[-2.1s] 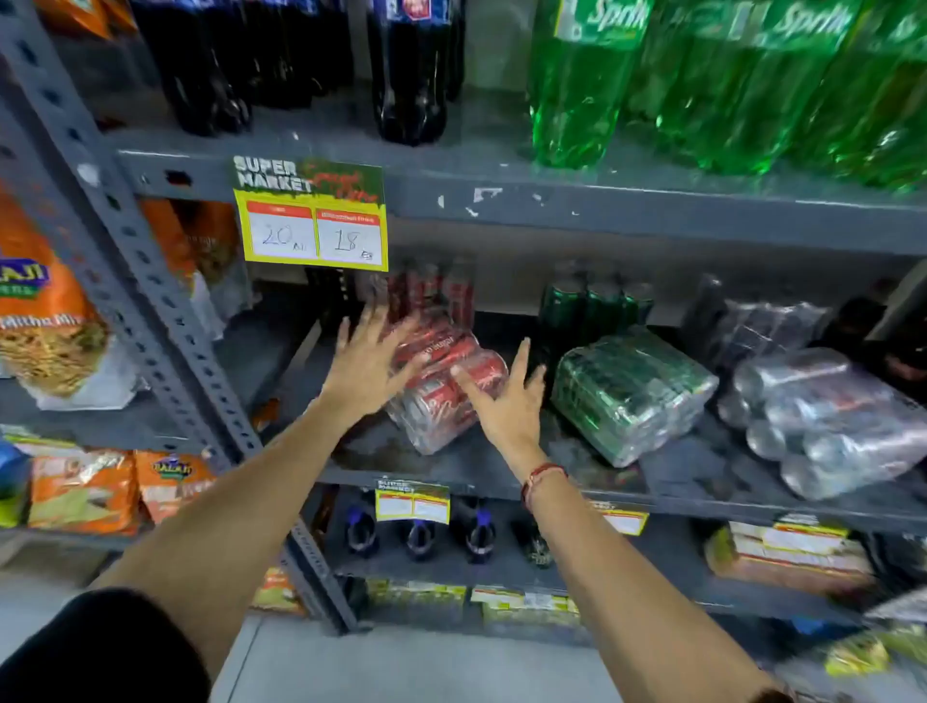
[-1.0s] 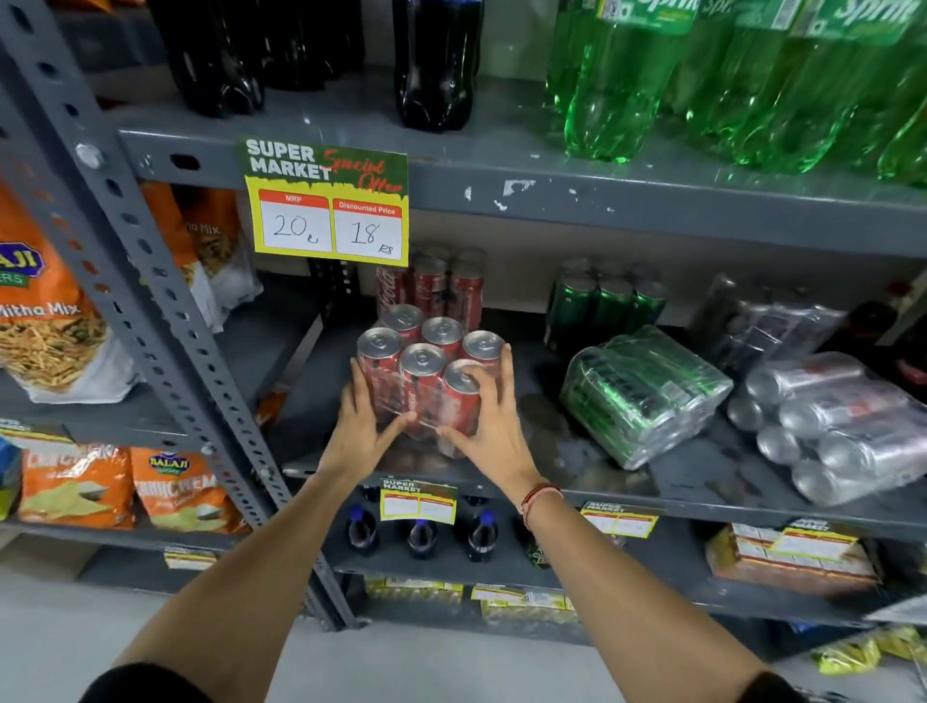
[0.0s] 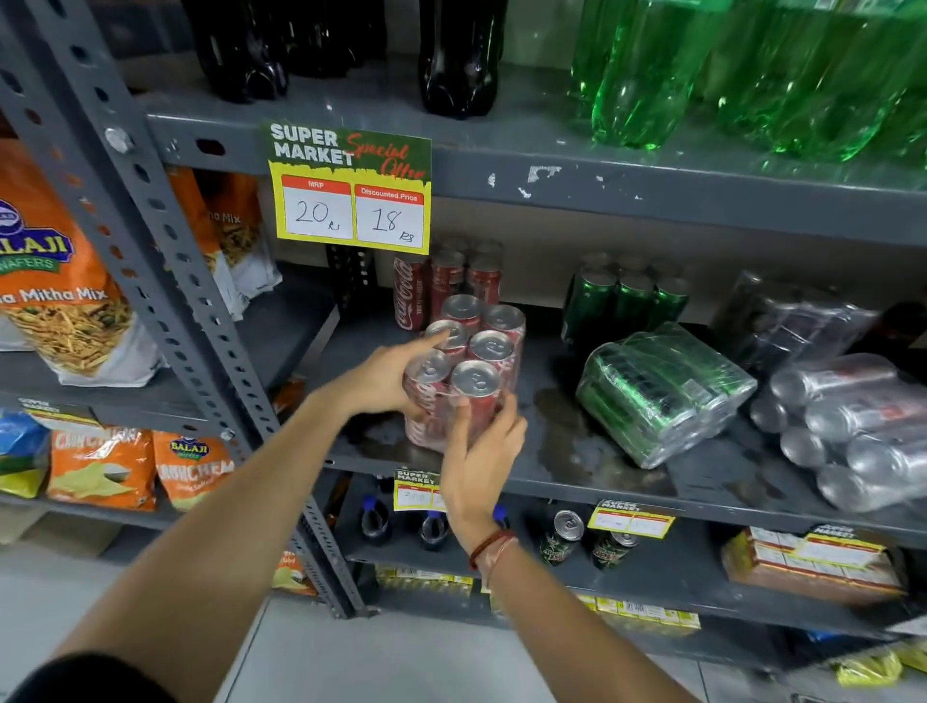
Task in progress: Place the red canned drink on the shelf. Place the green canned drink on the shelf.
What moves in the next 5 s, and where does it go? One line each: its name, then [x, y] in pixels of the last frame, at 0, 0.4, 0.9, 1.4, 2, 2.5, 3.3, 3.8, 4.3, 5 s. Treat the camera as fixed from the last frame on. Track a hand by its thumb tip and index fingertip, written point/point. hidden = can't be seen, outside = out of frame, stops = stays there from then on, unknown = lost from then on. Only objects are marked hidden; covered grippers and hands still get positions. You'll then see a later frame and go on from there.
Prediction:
six-pack of red Coca-Cola cans: [463, 371] [452, 370] [438, 366] stops
left hand: [427, 420]/[447, 329] [480, 433]/[393, 337] [410, 403]/[398, 319] [401, 396]/[390, 318] [679, 402]/[595, 335] [706, 400]/[598, 341] [646, 454]/[616, 371] [741, 377]/[629, 357] [637, 347]/[620, 328] [654, 417]/[600, 335]
right hand: [461, 401]/[498, 391] [475, 352]/[512, 316] [442, 396]/[491, 335] [452, 389]/[491, 331] [659, 357]/[706, 318] [684, 376]/[698, 344] [680, 433]/[730, 400] [734, 334]/[709, 337] [710, 394]/[687, 393] [685, 370]/[722, 360]

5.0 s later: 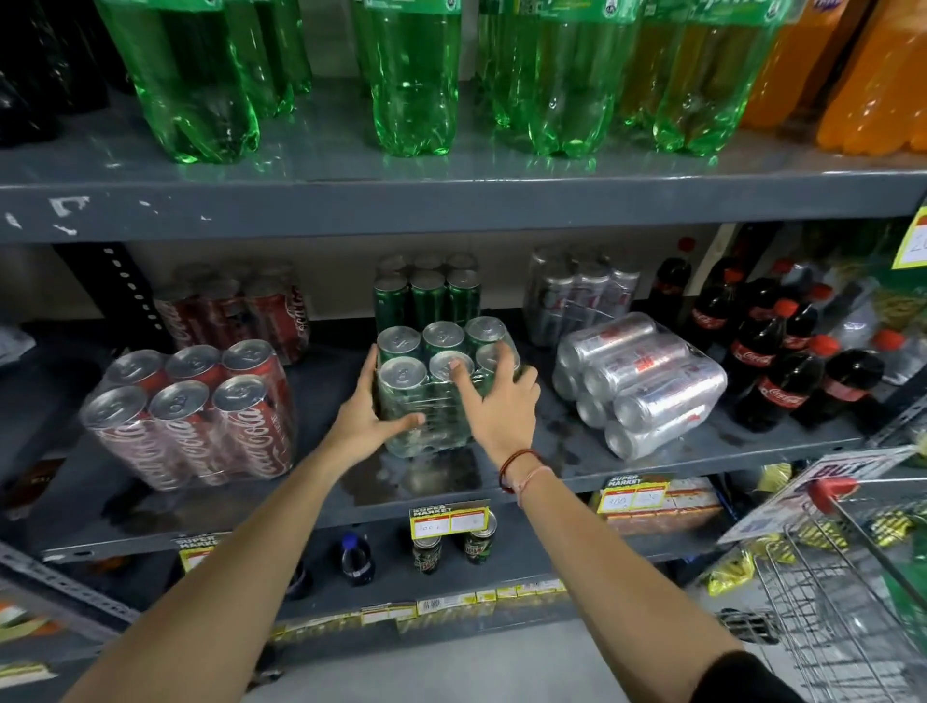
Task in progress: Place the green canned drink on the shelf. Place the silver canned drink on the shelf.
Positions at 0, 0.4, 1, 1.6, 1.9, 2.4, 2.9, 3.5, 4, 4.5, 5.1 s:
six-pack of silver Diet Coke cans: [639, 384] [639, 384] [632, 383] [638, 379] [621, 370] [628, 363] [653, 367] [636, 360] [633, 361] [639, 378] [656, 399]
left hand: [430, 419]/[379, 344] [425, 413]/[364, 345] [655, 367]/[613, 311] [643, 375]/[594, 316] [633, 406]/[561, 347] [670, 398]/[577, 343] [648, 409]/[626, 325] [700, 394]/[617, 331] [617, 389]/[597, 310] [628, 407]/[603, 322] [642, 432]/[616, 343]
right hand: [453, 366]/[497, 346] [481, 360]/[525, 334] [661, 365]/[724, 367] [656, 364]/[687, 355] [643, 384]/[678, 338] [691, 334]/[705, 315] [691, 370]/[704, 357] [665, 322]/[675, 304] [657, 388]/[676, 323] [675, 402]/[688, 331] [692, 428]/[703, 353]

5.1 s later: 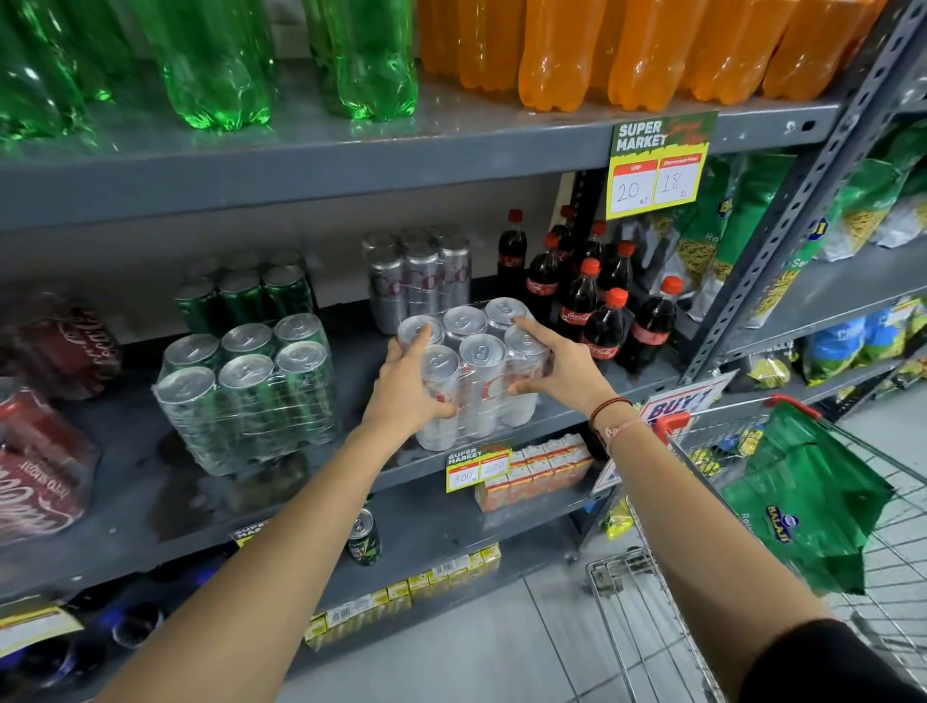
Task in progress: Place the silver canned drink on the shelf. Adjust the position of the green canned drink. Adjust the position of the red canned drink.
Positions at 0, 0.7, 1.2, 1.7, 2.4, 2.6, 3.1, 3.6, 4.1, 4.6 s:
six-pack of red Coca-Cola cans: [36, 464] [36, 464] [36, 464] [36, 464] [36, 464] [36, 464] [36, 464] [36, 464] outside outside
six-pack of green cans: [249, 393] [249, 393] [255, 391] [253, 421] [252, 429] [252, 429] [250, 434] [260, 428] stops
left hand: [458, 406]/[426, 322] [342, 346]/[272, 267] [240, 424]/[181, 351] [227, 466]/[172, 381] [220, 477]/[165, 388] [220, 476]/[165, 387] [213, 483]/[160, 389] outside outside outside
right hand: [507, 394]/[513, 320] [400, 336]/[447, 268] [260, 416]/[300, 331] [257, 452]/[289, 356] [258, 459]/[286, 361] [260, 457]/[289, 361] [250, 464]/[284, 365] outside outside outside

